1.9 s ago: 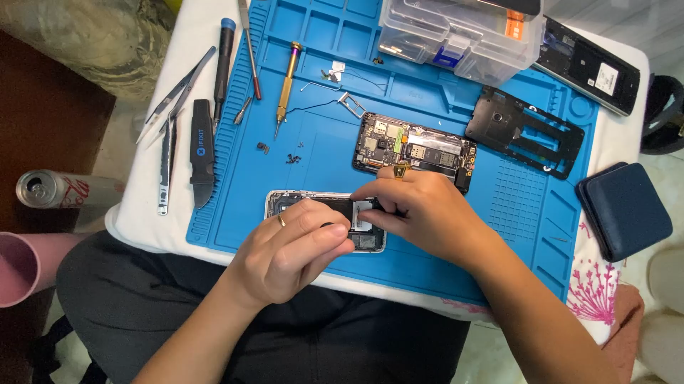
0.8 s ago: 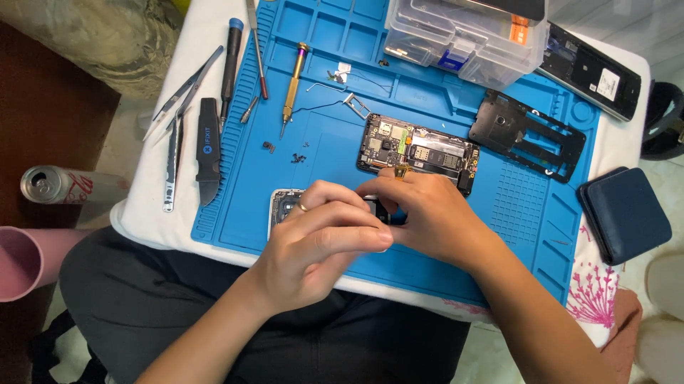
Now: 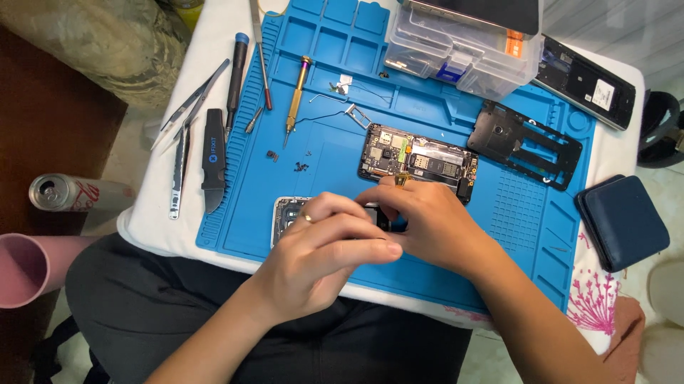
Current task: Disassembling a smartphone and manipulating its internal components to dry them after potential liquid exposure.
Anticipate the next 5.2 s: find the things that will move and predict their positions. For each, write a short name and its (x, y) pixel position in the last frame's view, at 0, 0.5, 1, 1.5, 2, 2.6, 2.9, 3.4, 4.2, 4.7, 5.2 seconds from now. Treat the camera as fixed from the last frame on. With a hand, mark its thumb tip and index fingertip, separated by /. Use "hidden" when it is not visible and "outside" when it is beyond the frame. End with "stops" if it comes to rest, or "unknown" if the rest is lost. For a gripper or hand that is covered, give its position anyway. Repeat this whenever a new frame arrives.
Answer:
black precision screwdriver with silver rings: hidden hidden hidden hidden hidden hidden (250, 152) (253, 149) (324, 208) (327, 209) (329, 213)
left hand: (372, 246)/(393, 249) (377, 246)/(389, 246) (387, 252)/(395, 239) (379, 246)/(397, 241) (374, 243)/(397, 247) (348, 229)/(355, 212) (263, 156)/(227, 125) (261, 152)/(231, 125) (328, 220)/(307, 185) (332, 219)/(312, 184) (338, 225)/(323, 190)
right hand: (380, 227)/(358, 208) (375, 226)/(356, 207) (383, 225)/(363, 208) (382, 226)/(362, 207) (381, 226)/(359, 208) (363, 241)/(359, 206) (367, 251)/(353, 210) (369, 235)/(356, 207) (364, 225)/(364, 212) (365, 224)/(369, 219) (364, 226)/(371, 220)

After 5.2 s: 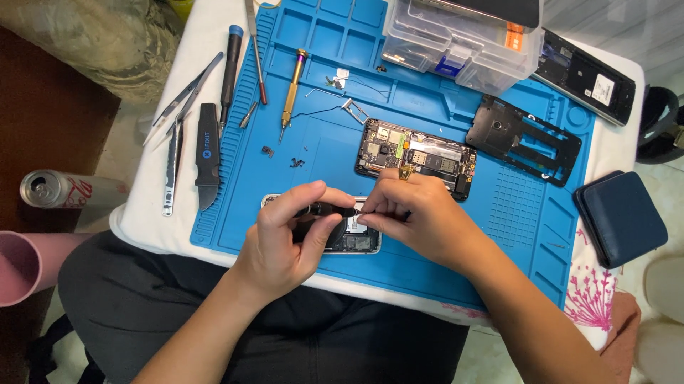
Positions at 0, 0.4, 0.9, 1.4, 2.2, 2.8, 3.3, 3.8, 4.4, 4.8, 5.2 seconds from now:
black precision screwdriver with silver rings: (326, 209) hidden hidden hidden hidden hidden hidden (257, 128) (258, 133) (316, 174) (320, 175)
left hand: (336, 222)/(319, 186) (362, 263)/(361, 235) (377, 255)/(374, 244) (377, 251)/(383, 242) (432, 259)/(442, 257) (415, 259)/(446, 274) (343, 211)/(349, 191) (255, 122)/(237, 89) (258, 133)/(238, 100) (307, 177)/(290, 144) (315, 181)/(297, 146)
right hand: (362, 222)/(368, 217) (374, 226)/(361, 203) (372, 225)/(361, 203) (372, 225)/(362, 202) (395, 215)/(388, 214) (373, 224)/(365, 205) (371, 255)/(351, 211) (371, 252)/(352, 208) (371, 209)/(368, 192) (370, 204)/(370, 184) (373, 201)/(374, 191)

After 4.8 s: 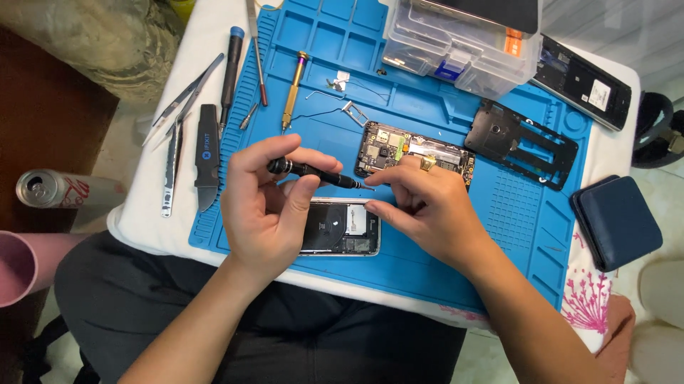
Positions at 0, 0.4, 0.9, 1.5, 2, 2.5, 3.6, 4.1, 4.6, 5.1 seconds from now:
black precision screwdriver with silver rings: (318, 175) (323, 176) (322, 176) hidden hidden hidden hidden hidden (324, 193) (329, 194)
left hand: (310, 178)/(293, 145) (317, 181)/(299, 147) (317, 179)/(300, 145) (367, 231)/(358, 211) (375, 233)/(369, 211) (380, 235)/(377, 216) (410, 230)/(417, 217) (408, 230)/(419, 220) (323, 199)/(279, 164) (322, 202)/(288, 169)
right hand: (370, 206)/(371, 185) (374, 202)/(374, 192) (373, 201)/(377, 196) (385, 180)/(394, 180) (382, 180)/(403, 180) (391, 168)/(407, 180) (399, 164)/(415, 169) (392, 169)/(397, 172) (375, 200)/(393, 193) (374, 209)/(391, 202)

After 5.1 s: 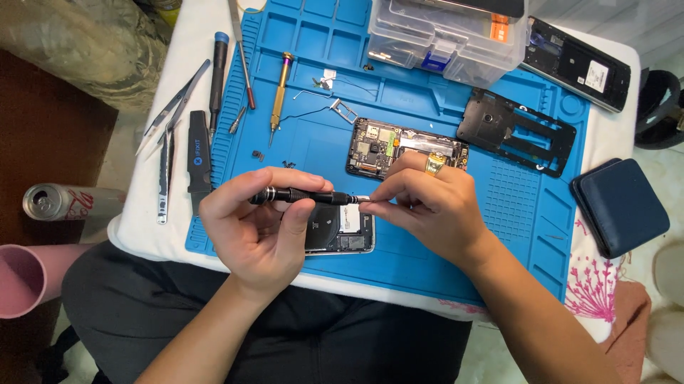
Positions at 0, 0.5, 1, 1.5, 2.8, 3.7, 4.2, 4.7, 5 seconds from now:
black precision screwdriver with silver rings: (310, 196) (309, 198) (326, 196) hidden hidden hidden hidden hidden hidden
left hand: (304, 205)/(266, 174) (304, 204)/(262, 175) (331, 202)/(329, 189) (373, 196)/(364, 178) (382, 193)/(383, 174) (387, 192)/(395, 182) (392, 197)/(393, 167) (376, 186)/(397, 168) (384, 193)/(414, 182)
right hand: (365, 208)/(381, 200) (363, 210)/(382, 200) (365, 211)/(365, 177) (382, 204)/(379, 200) (380, 200)/(377, 196) (383, 201)/(377, 193) (390, 206)/(382, 194) (373, 213)/(388, 209) (384, 211)/(363, 189)

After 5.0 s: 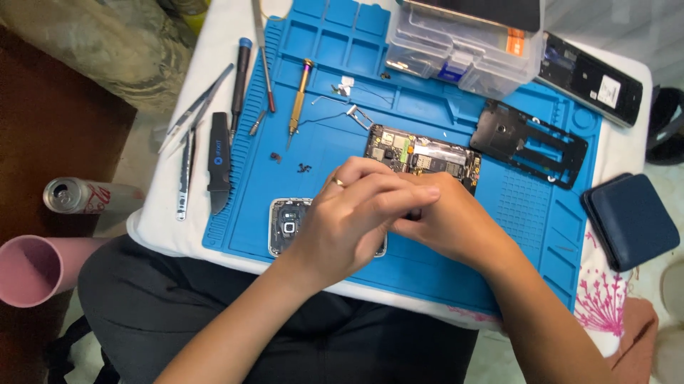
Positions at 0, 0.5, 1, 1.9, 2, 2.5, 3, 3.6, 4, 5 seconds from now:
silver-edged opened smartphone: (327, 228) (325, 227) (332, 232) (323, 235) (312, 210) (305, 40) (339, 30) (326, 41) stops
black smartphone with exposed circuit board: (422, 161) (422, 161) (420, 162) (428, 151) (422, 144) (381, 199) (370, 206) (364, 207) (364, 207) (379, 214)
black plastic phone back frame: (529, 144) (529, 144) (529, 144) (529, 144) (529, 144) (529, 144) (529, 144) (528, 135) (483, 143) (363, 208)
black precision screwdriver with silver rings: hidden hidden (309, 179) (292, 176) hidden hidden hidden hidden (159, 101) (294, 149)
left hand: (398, 201)/(428, 192) (377, 199)/(395, 178) (331, 271)/(328, 182) (308, 235)/(297, 230) (288, 212)/(283, 208) (299, 33)/(287, 27) (330, 22)/(310, 10) (298, 10)/(312, 4) (189, 107)/(218, 102) (299, 180)/(316, 169)
right hand: (394, 219)/(374, 197) (382, 227)/(375, 202) (411, 197)/(425, 135) (417, 194)/(433, 105) (416, 188)/(441, 101) (395, 236)/(378, 168) (383, 241)/(374, 185) (478, 159)/(505, 103) (442, 172)/(463, 119) (339, 241)/(336, 189)

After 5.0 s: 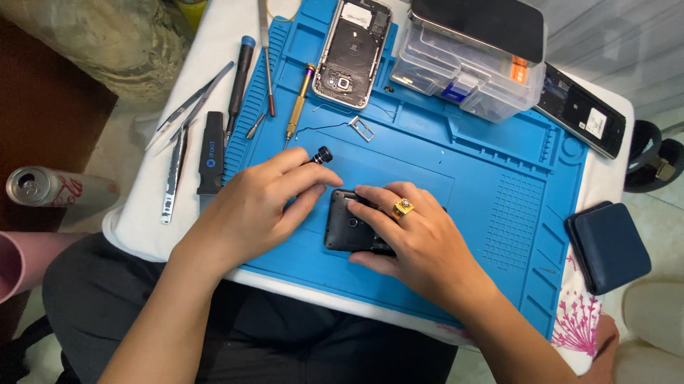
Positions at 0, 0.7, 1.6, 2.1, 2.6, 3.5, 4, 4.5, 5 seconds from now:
black smartphone with exposed circuit board: (385, 227) (384, 227) (372, 226) (374, 227) (374, 227) (372, 228) stops
black plastic phone back frame: (383, 225) (382, 225) (374, 216) (374, 227) (371, 228) stops
black precision screwdriver with silver rings: (314, 161) (321, 178) (318, 173) (260, 153) (251, 138) (268, 145) (284, 157) (324, 179) (321, 176)
left hand: (318, 193)/(335, 183) (337, 244)/(341, 184) (330, 219)/(319, 208) (256, 152)/(284, 132) (265, 141)/(236, 86) (283, 151)/(261, 99) (296, 159)/(266, 113) (335, 182)/(311, 140) (332, 180)/(308, 138)
right hand: (350, 255)/(353, 203) (356, 268)/(369, 195) (396, 216)/(400, 217) (393, 202)/(393, 204) (387, 208)/(386, 201) (388, 204)/(385, 198) (373, 209)/(377, 189) (367, 215)/(373, 204) (371, 211)/(379, 213)

